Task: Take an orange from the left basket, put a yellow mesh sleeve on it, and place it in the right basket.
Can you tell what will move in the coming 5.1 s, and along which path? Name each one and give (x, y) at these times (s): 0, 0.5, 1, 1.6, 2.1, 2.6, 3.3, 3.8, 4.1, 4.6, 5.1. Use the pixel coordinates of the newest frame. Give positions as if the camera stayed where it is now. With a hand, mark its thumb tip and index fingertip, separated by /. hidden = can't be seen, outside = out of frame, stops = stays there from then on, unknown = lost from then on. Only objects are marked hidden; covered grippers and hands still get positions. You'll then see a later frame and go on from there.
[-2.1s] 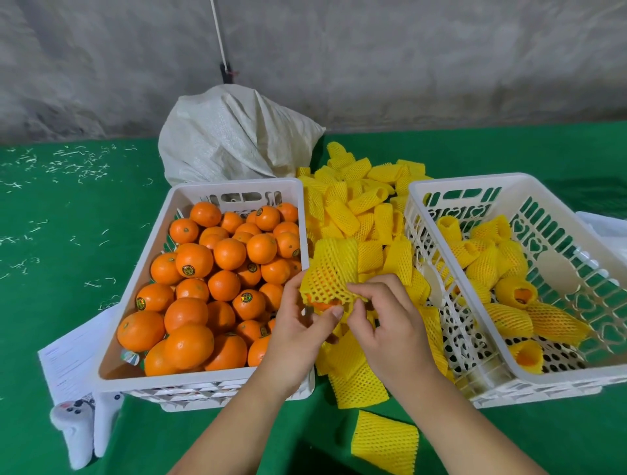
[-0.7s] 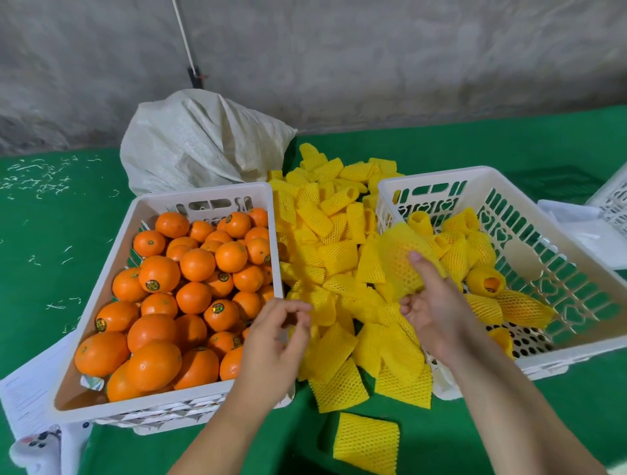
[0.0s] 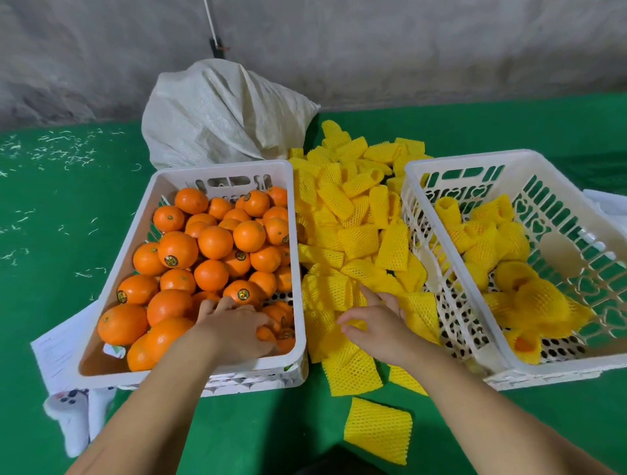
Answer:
yellow mesh sleeve: (338, 292) (324, 292) (325, 267) (336, 269) (324, 265) (314, 259) (315, 263) (309, 272) (322, 281) (501, 227) (469, 207)
orange: (261, 336) (268, 294) (298, 284) (289, 307) (294, 300) (300, 297) (298, 290) (303, 281) (322, 286) (501, 229) (469, 208)
left hand: (280, 340)/(276, 326) (290, 306)/(269, 267) (283, 269)/(302, 259) (296, 301)/(331, 280) (309, 293)/(312, 270) (329, 301)/(295, 260) (321, 289)/(303, 269) (322, 292)/(299, 261) (331, 305)/(301, 266) (273, 330)/(284, 300) (263, 316)/(276, 293)
right hand: (343, 325)/(337, 323) (339, 300)/(338, 291) (349, 270)/(349, 263) (334, 267)/(344, 270) (336, 274)/(338, 259) (334, 288)/(329, 278) (351, 284)/(345, 273) (338, 297)/(325, 290) (305, 304)/(323, 267) (424, 248)/(449, 227) (359, 342)/(344, 330)

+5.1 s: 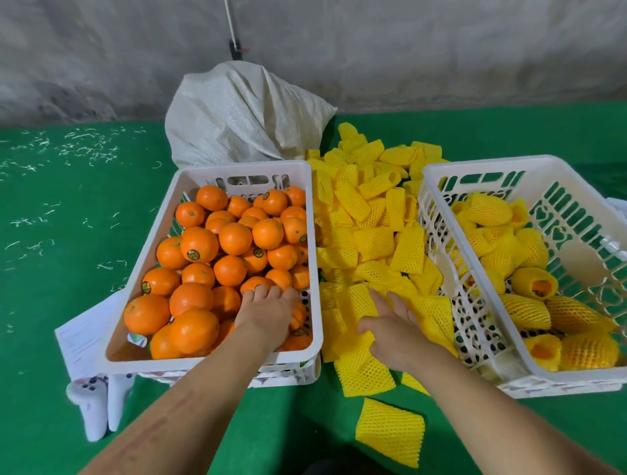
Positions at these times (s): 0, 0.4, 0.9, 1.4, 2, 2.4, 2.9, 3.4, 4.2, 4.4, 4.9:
yellow mesh sleeve: (364, 302) (361, 296) (343, 270) (330, 258) (315, 266) (326, 263) (364, 269) (475, 232) (531, 218) stops
orange: (293, 313) (290, 284) (320, 287) (313, 291) (307, 277) (321, 270) (363, 274) (477, 235) (528, 223) stops
yellow mesh sleeve: (353, 351) (353, 351) (353, 351) (353, 351) (353, 351) (353, 351) (353, 351) (353, 351) (346, 344) (348, 341) (343, 285)
orange: hidden hidden hidden hidden hidden hidden hidden hidden (292, 314) (293, 318) (294, 275)
left hand: (279, 313)/(292, 291) (305, 295)/(284, 261) (323, 282)/(331, 268) (332, 288)/(307, 264) (318, 280)/(303, 264) (325, 291)/(313, 260) (333, 298)/(332, 279) (302, 277)/(303, 263) (286, 328)/(296, 321) (298, 335)/(299, 295) (298, 266)/(288, 255)
right hand: (373, 343)/(358, 331) (372, 305)/(371, 302) (358, 265)/(361, 266) (341, 280)/(339, 270) (326, 301)/(320, 279) (340, 299)/(331, 287) (342, 289)/(353, 265) (453, 243)/(462, 238) (356, 342)/(355, 329) (356, 345)/(362, 316) (358, 278)/(363, 272)

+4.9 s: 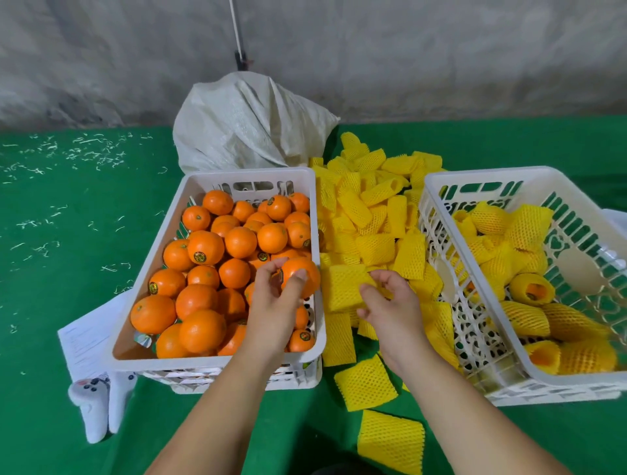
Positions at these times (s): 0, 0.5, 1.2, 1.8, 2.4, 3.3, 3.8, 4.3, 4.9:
yellow mesh sleeve: (348, 286) (359, 283) (326, 259) (310, 261) (319, 265) (374, 277) (545, 247) (502, 224) (502, 224)
orange: (299, 277) (330, 293) (315, 291) (315, 283) (319, 274) (374, 285) (544, 250) (501, 228) (501, 228)
yellow mesh sleeve: hidden hidden hidden hidden hidden hidden (440, 352) (429, 342) (383, 280)
orange: hidden hidden hidden hidden hidden hidden (275, 334) (267, 333) (325, 269)
left hand: (303, 268)/(294, 257) (331, 283)/(336, 272) (340, 288)/(315, 260) (321, 283)/(311, 268) (334, 297)/(307, 270) (343, 308)/(354, 283) (288, 329)/(282, 297) (269, 326)/(273, 302) (339, 265)/(325, 255)
right hand: (361, 281)/(366, 275) (356, 271)/(360, 272) (337, 290)/(336, 280) (341, 290)/(337, 264) (329, 299)/(350, 269) (362, 304)/(368, 268) (481, 253)/(533, 250) (408, 355)/(404, 313) (404, 285)/(391, 277)

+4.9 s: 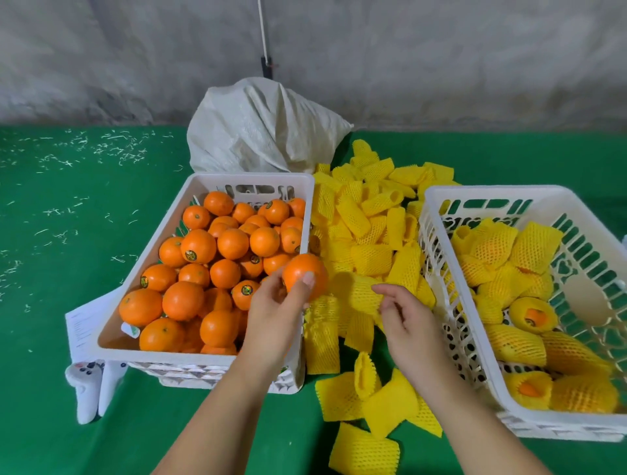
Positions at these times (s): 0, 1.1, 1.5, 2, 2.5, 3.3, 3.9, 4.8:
yellow mesh sleeve: (359, 293) (337, 264) (313, 266) (312, 283) (314, 288) (508, 254) (524, 314) (524, 314)
orange: (305, 276) (312, 304) (300, 295) (312, 296) (312, 293) (509, 259) (524, 315) (524, 315)
yellow mesh sleeve: hidden hidden hidden hidden hidden (397, 318) (379, 320) (347, 284)
orange: hidden hidden hidden hidden hidden hidden (276, 328) (305, 296)
left hand: (310, 274)/(305, 263) (328, 310)/(317, 274) (313, 306)/(292, 264) (328, 309)/(304, 276) (319, 309)/(296, 284) (285, 304)/(289, 284) (275, 319)/(276, 300) (289, 274)/(310, 274)
right hand: (382, 299)/(368, 290) (339, 288)/(339, 280) (320, 306)/(318, 277) (334, 306)/(333, 276) (331, 317)/(337, 294) (462, 259)/(523, 260) (381, 314)/(375, 308) (354, 275)/(360, 281)

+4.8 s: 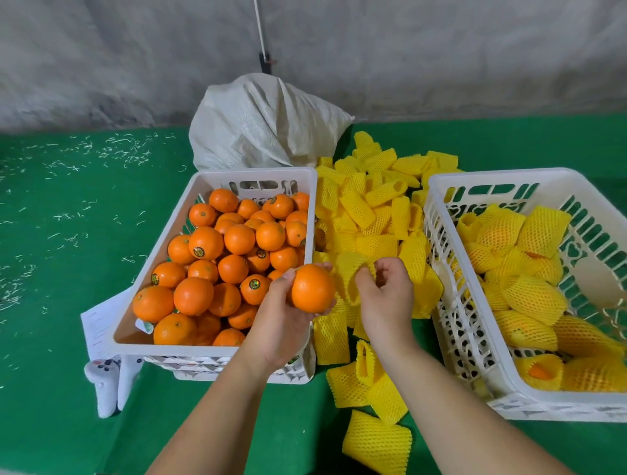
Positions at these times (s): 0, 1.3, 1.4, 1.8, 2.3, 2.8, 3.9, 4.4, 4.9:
yellow mesh sleeve: (354, 274) (310, 263) (315, 264) (313, 265) (324, 280) (369, 282) (562, 276) stops
orange: (312, 288) (303, 278) (310, 279) (312, 271) (324, 285) (369, 288) (563, 277) stops
yellow mesh sleeve: hidden hidden hidden hidden (410, 256) (410, 256) (414, 249) (414, 250) (337, 256)
orange: hidden hidden hidden hidden hidden hidden (283, 315) (277, 280) (328, 300)
left hand: (296, 266)/(316, 266) (313, 292)/(298, 269) (319, 298)/(309, 260) (319, 290)/(300, 270) (328, 297)/(302, 266) (342, 302)/(347, 286) (291, 333)/(287, 301) (286, 284)/(265, 265) (319, 294)/(326, 277)
right hand: (360, 265)/(366, 271) (318, 305)/(315, 273) (325, 299)/(323, 264) (338, 293)/(327, 278) (310, 301)/(330, 269) (372, 284)/(356, 273) (400, 282)/(405, 260) (404, 277)/(409, 262) (336, 262)/(346, 258)

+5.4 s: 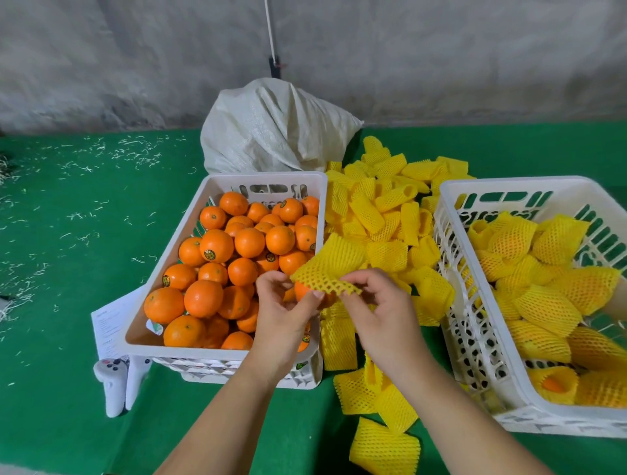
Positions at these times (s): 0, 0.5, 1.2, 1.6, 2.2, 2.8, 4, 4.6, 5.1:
yellow mesh sleeve: (330, 266) (319, 270) (315, 283) (471, 245) (516, 275) stops
orange: (313, 292) (317, 280) (315, 285) (470, 247) hidden hidden hidden hidden hidden
yellow mesh sleeve: (378, 320) (378, 320) (378, 320) (378, 320) (378, 320) (317, 283) (305, 270) (300, 257) (299, 266)
orange: hidden hidden hidden hidden (289, 309) (291, 292) (289, 319) (298, 288) (301, 287)
left hand: (322, 290)/(295, 272) (326, 293)/(309, 268) (331, 296)/(302, 260) (306, 275)/(297, 243) (299, 310)/(291, 291) (284, 271)/(290, 265) (281, 290)/(310, 280) (304, 299)/(298, 267) (307, 302)/(299, 265)
right hand: (342, 289)/(339, 280) (343, 293)/(336, 279) (329, 296)/(343, 267) (448, 252)/(462, 244) (386, 309)/(386, 295) (317, 296)/(319, 249) (316, 272)/(313, 272) (326, 281)/(319, 274) (318, 285)/(311, 265)

